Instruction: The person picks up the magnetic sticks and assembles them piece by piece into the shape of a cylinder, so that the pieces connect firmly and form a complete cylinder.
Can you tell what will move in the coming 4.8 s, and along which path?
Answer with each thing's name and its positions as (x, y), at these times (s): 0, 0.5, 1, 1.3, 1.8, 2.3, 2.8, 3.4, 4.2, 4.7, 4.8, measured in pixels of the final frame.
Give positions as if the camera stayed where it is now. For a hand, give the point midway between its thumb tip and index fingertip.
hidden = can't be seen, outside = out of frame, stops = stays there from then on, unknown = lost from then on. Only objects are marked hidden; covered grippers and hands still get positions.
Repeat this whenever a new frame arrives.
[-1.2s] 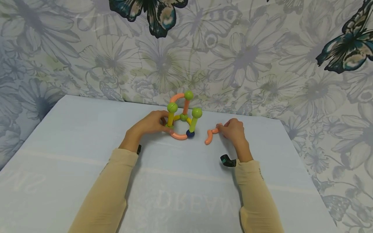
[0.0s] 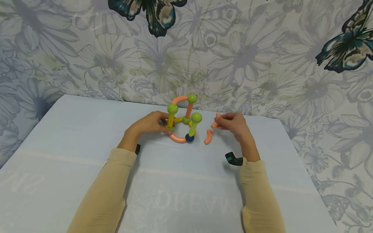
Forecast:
magnetic stick-and-ball frame: (184, 120) (183, 120) (184, 121) (184, 121) (185, 121) (185, 121) (185, 119) (185, 117) (182, 122) (178, 128) (178, 128)
curved pink magnetic stick: (216, 122) (214, 116) (207, 110) (204, 110) (201, 110) (202, 109) (200, 106) (198, 101) (188, 102) (181, 105) (181, 105)
left hand: (169, 129) (169, 130) (169, 130) (169, 130) (169, 130) (169, 131) (169, 130) (163, 127) (166, 122) (167, 130) (166, 132)
right hand: (212, 119) (208, 113) (201, 106) (198, 107) (196, 107) (197, 115) (188, 134) (188, 129) (183, 129) (180, 130) (180, 130)

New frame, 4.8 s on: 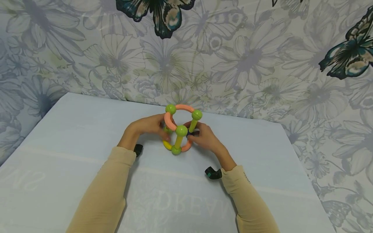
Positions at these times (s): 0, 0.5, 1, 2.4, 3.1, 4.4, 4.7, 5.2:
magnetic stick-and-ball frame: (181, 129) (182, 126) (182, 122) (182, 122) (182, 122) (184, 118) stops
curved pink magnetic stick: (184, 107) (184, 105) (184, 100) (184, 100) (182, 101) (181, 97) stops
curved pink magnetic stick: hidden hidden (211, 139) (203, 118) (198, 118) (200, 107) (200, 104) (200, 102)
left hand: (169, 133) (171, 130) (166, 132) (167, 131) (173, 122) (169, 126) stops
right hand: (182, 131) (188, 126) (207, 132) (198, 113) (191, 115) (184, 134) (185, 132) (187, 131)

